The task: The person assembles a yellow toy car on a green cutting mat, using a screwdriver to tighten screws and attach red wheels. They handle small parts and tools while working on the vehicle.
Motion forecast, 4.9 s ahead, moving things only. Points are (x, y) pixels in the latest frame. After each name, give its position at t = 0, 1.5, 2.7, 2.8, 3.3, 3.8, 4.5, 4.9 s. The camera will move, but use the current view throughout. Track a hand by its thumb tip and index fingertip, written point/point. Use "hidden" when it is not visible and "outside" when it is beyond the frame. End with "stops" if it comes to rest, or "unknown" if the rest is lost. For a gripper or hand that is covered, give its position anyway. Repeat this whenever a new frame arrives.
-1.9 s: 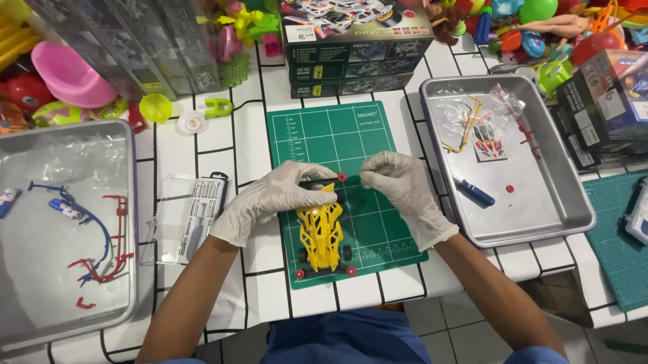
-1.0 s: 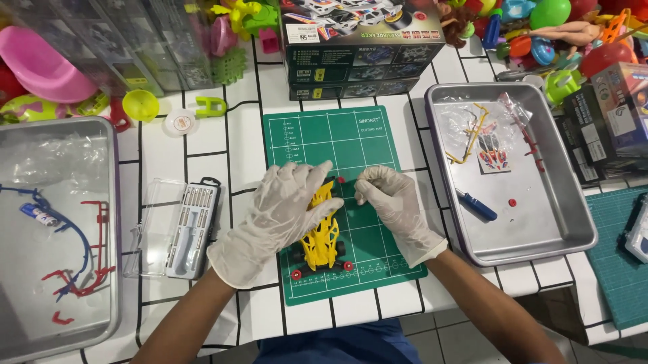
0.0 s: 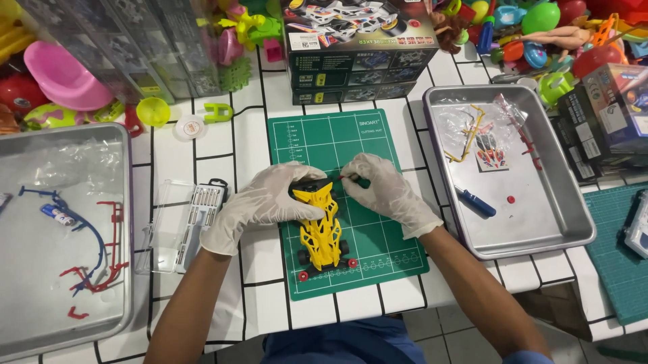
yellow toy car: (320, 229) (322, 235) (314, 234) (313, 233) (319, 227) (327, 225) (330, 230) (340, 246)
small red roller wheel: (341, 178) (334, 182) (322, 180) (322, 179) (327, 178) (342, 198) (348, 214) (352, 224)
left hand: (325, 219)/(324, 177) (329, 186)/(333, 181) (323, 186)/(325, 175) (322, 184)/(325, 175) (328, 186)/(334, 177) (337, 206)/(342, 189) (338, 210)/(257, 226) (340, 222)/(334, 233)
right hand: (343, 180)/(341, 176) (344, 194)/(338, 178) (365, 177)/(364, 174) (350, 183)/(352, 178) (338, 191)/(341, 183) (348, 203)/(353, 203) (350, 227)/(355, 202) (349, 229)/(350, 214)

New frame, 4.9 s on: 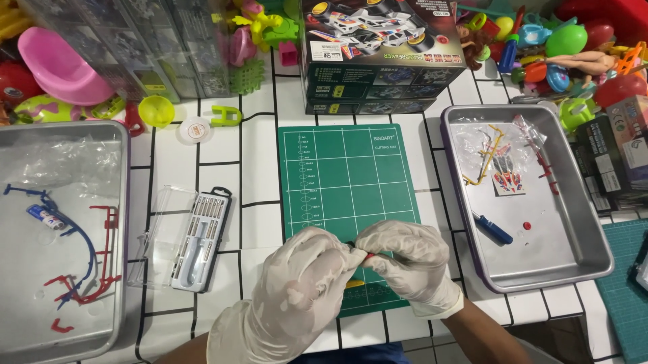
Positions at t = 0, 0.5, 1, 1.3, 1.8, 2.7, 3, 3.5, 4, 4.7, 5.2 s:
yellow toy car: (353, 280) (348, 270) (347, 263) (346, 261) (349, 265) (356, 277) (351, 272) (332, 262) (346, 261) (342, 255) (339, 252)
small red roller wheel: (369, 257) (364, 244) (361, 231) (358, 228) (360, 233) (365, 246) (365, 245) (348, 215) (341, 202) stops
left hand: (355, 253)/(348, 265) (352, 246)/(355, 244) (354, 237)/(359, 223) (350, 234)/(356, 222) (353, 236)/(356, 228) (352, 243)/(300, 279) (357, 246)/(353, 249) (343, 220)/(353, 214) (341, 209)/(340, 195) (340, 207)/(336, 192) (337, 210)/(337, 200)
right hand: (364, 262)/(366, 245) (361, 241)/(370, 231) (365, 244)/(369, 236) (364, 237)/(366, 233) (371, 235)/(381, 229) (364, 248)/(365, 244) (365, 251)/(367, 243) (350, 217)/(352, 215) (341, 204)/(345, 203) (340, 200)/(343, 199) (511, 215)/(508, 200)

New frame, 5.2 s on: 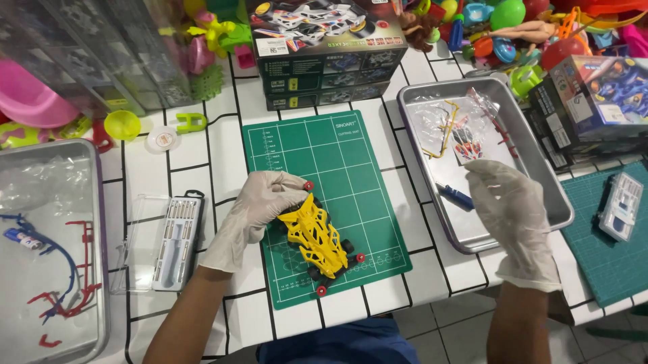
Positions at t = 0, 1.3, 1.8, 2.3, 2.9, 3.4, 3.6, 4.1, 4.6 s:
yellow toy car: (315, 236) (320, 191) (322, 191) stops
blue-handled screwdriver: (456, 196) (341, 190) (331, 201) (324, 209) (316, 210) (313, 210) (313, 209) (312, 207) (316, 201)
small red roller wheel: (309, 186) (287, 161) (292, 166) (292, 167) (292, 168) (292, 168) (292, 169) (290, 168) (295, 174)
left hand: (307, 196)/(307, 187) (289, 167)/(282, 154) (291, 174)/(284, 155) (293, 175)/(285, 156) (287, 176)/(284, 157) stops
right hand: (470, 179)/(466, 166) (327, 181)/(323, 184) (315, 198)/(329, 189) (308, 203)/(322, 194) (308, 207)/(315, 198) (307, 208)/(313, 197) (306, 208)/(314, 197) (306, 205)/(314, 195) (315, 201)/(329, 192)

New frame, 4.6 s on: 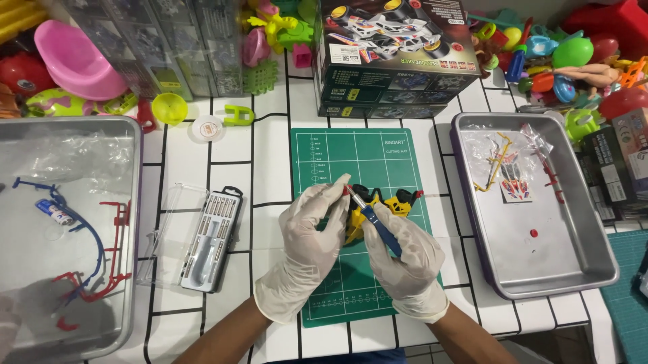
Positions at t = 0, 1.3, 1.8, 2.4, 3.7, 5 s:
yellow toy car: (375, 212) (387, 219) (380, 217) stops
blue-handled screwdriver: (380, 227) (476, 226) (504, 248) hidden (514, 258) (514, 258)
small red roller wheel: (347, 189) (363, 185) (363, 185) hidden (331, 194) (373, 264)
left hand: (342, 196)/(343, 176) (376, 216)/(376, 208) (318, 202)/(321, 199) (326, 206)/(329, 202) (334, 203)/(333, 202) (326, 199)/(326, 198)
right hand: (368, 222)/(396, 220) (460, 221)/(461, 207) (512, 246)/(524, 233) (357, 182)/(353, 177) (332, 199)/(322, 184) (351, 166)/(343, 171)

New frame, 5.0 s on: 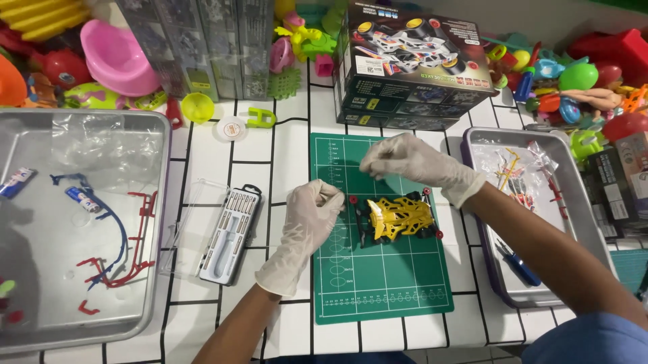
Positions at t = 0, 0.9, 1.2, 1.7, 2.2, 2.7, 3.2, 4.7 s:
yellow toy car: (398, 217) (365, 211) stops
left hand: (341, 199)/(341, 197) (368, 254)/(365, 250) (373, 272)/(371, 268) (399, 323)/(402, 321) (391, 278)/(390, 297) (399, 290)/(396, 279) (397, 298)/(399, 292) (395, 286)/(401, 292)
right hand: (368, 168)/(360, 171) (373, 191)/(371, 189) (422, 237)/(421, 237) (394, 325)/(401, 317) (394, 280)/(403, 280) (402, 287)/(406, 279) (398, 297)/(405, 297) (410, 287)/(419, 274)

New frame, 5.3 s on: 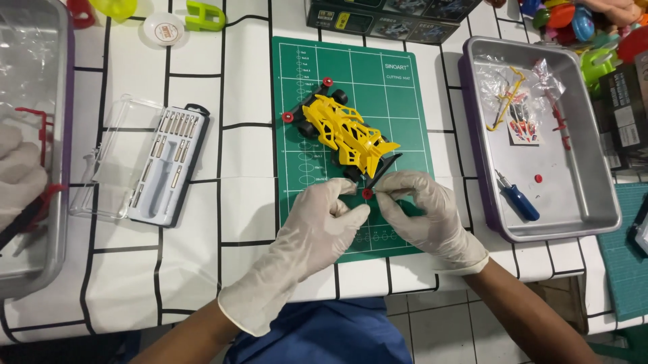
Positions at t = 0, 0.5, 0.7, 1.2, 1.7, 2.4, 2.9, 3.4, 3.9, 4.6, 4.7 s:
left hand: (367, 210)/(356, 192) (354, 199)/(372, 198) (353, 197)/(371, 198) (360, 177)/(366, 207) (357, 181)/(367, 202) (373, 186)/(374, 189) (365, 189)/(373, 193) (369, 194)/(370, 196) stops
right hand: (373, 194)/(380, 185) (374, 191)/(387, 168) (370, 193)/(375, 183) (378, 191)/(377, 191) (378, 199)/(374, 195) (371, 191)/(367, 187) stops

